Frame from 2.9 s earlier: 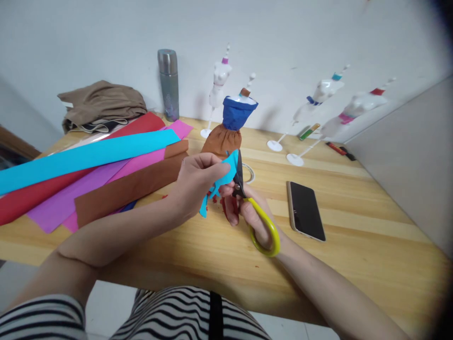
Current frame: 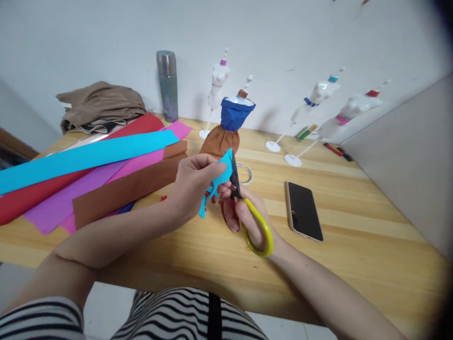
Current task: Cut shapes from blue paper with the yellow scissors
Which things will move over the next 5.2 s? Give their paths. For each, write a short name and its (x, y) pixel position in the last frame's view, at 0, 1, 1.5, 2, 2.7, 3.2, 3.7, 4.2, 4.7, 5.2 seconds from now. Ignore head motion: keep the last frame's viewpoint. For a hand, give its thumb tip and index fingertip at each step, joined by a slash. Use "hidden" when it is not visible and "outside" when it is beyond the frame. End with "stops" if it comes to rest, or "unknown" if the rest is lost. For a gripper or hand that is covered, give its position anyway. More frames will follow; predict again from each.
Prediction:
left hand: (232, 169)/(220, 178) (230, 167)/(219, 177) (230, 168)/(219, 177) (228, 166)/(217, 176) (230, 166)/(218, 175) (233, 166)/(219, 176) (236, 167)/(220, 177) (238, 168)/(220, 180) (249, 171)/(223, 183) (249, 171)/(223, 184)

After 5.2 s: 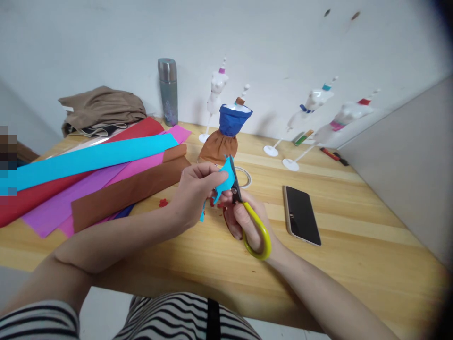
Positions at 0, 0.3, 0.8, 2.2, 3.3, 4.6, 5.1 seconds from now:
scissors with yellow and red handles: (241, 202) (242, 202) (242, 202) (256, 190) (248, 214) (276, 186) (274, 181)
small piece of light blue paper: (226, 178) (227, 179) (228, 179) (216, 208) (227, 193) (236, 187) (235, 187)
left hand: (246, 175)/(221, 188) (244, 178)/(221, 188) (240, 181)/(222, 191) (222, 209)/(218, 212) (237, 187)/(226, 204) (244, 200)/(233, 202) (239, 192)/(226, 196)
right hand: (232, 202)/(220, 203) (234, 202)/(221, 204) (233, 203)/(221, 204) (224, 198)/(238, 185) (229, 206)/(227, 214) (237, 189)/(253, 181) (239, 187)/(252, 179)

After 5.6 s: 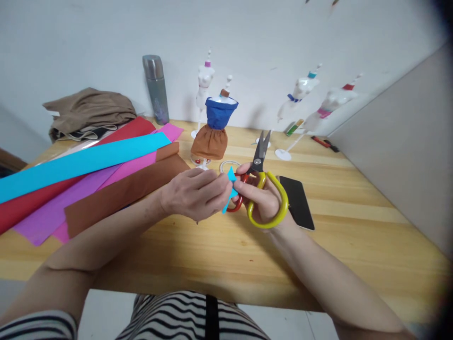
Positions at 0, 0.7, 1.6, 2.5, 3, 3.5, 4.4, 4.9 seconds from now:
small piece of light blue paper: (231, 187) (230, 183) (226, 190) (230, 184) (227, 187) (225, 191) (225, 186) (224, 181)
left hand: (226, 194)/(227, 192) (240, 189)/(224, 195) (229, 191)/(216, 198) (235, 196)/(223, 199) (229, 193)/(220, 196) (238, 187)/(223, 195) (237, 193)/(219, 193) (229, 186)/(217, 187)

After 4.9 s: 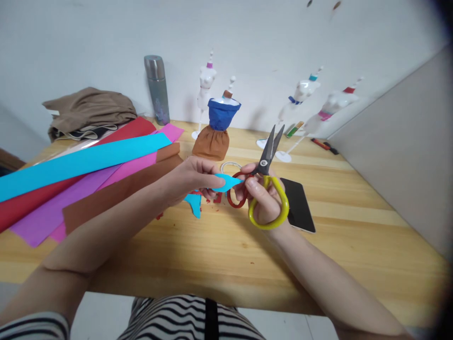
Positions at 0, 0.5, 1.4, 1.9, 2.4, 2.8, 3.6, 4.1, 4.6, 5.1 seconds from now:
scissors with yellow and red handles: (263, 174) (262, 177) (266, 182) (274, 180) (264, 186) (262, 184) (256, 183) (263, 179) stops
left hand: (231, 188)/(219, 188) (234, 194)/(218, 193) (233, 190)/(224, 193) (229, 164)/(227, 179) (238, 184)/(227, 196) (234, 184)/(222, 197) (224, 189)/(224, 194) (227, 180)/(219, 189) (227, 193)/(230, 193) (242, 188)/(227, 195)
right hand: (245, 177)/(244, 171) (236, 187)/(241, 174) (232, 185)/(245, 177) (239, 178)/(253, 174) (233, 184)/(244, 179) (227, 184)/(240, 178) (224, 189)/(236, 180) (230, 179)/(244, 174) (229, 185)/(239, 176) (229, 183)/(243, 175)

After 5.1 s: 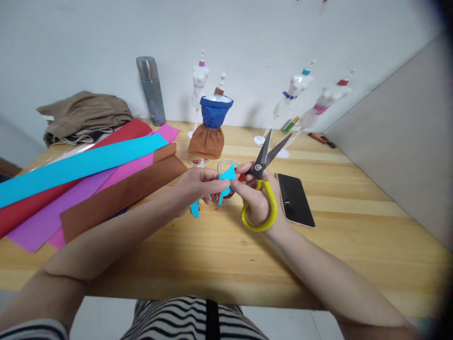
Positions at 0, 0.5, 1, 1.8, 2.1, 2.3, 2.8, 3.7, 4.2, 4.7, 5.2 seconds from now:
scissors with yellow and red handles: (257, 177) (248, 179) (244, 180) (245, 179) (247, 179) (245, 180) (234, 188) (222, 198) stops
small piece of light blue paper: (227, 180) (222, 189) (220, 174) (222, 176) (224, 178) (222, 179) (211, 162) (205, 156) stops
left hand: (237, 186)/(223, 193) (223, 193)/(217, 196) (222, 176)/(215, 182) (222, 178)/(218, 186) (226, 182)/(220, 189) (228, 183)/(221, 188) (222, 164)/(207, 167) (206, 155)/(200, 163) (213, 158)/(200, 166) (209, 158)/(200, 166) (207, 158)/(201, 165)
right hand: (224, 181)/(238, 172) (221, 184)/(230, 176) (220, 183)/(227, 177) (218, 184)/(229, 176) (219, 185)/(229, 175) (215, 186)/(226, 177) (224, 193)/(219, 189) (214, 203)/(205, 201) (218, 196)/(209, 198) (215, 198)/(206, 202) (215, 195)/(206, 203)

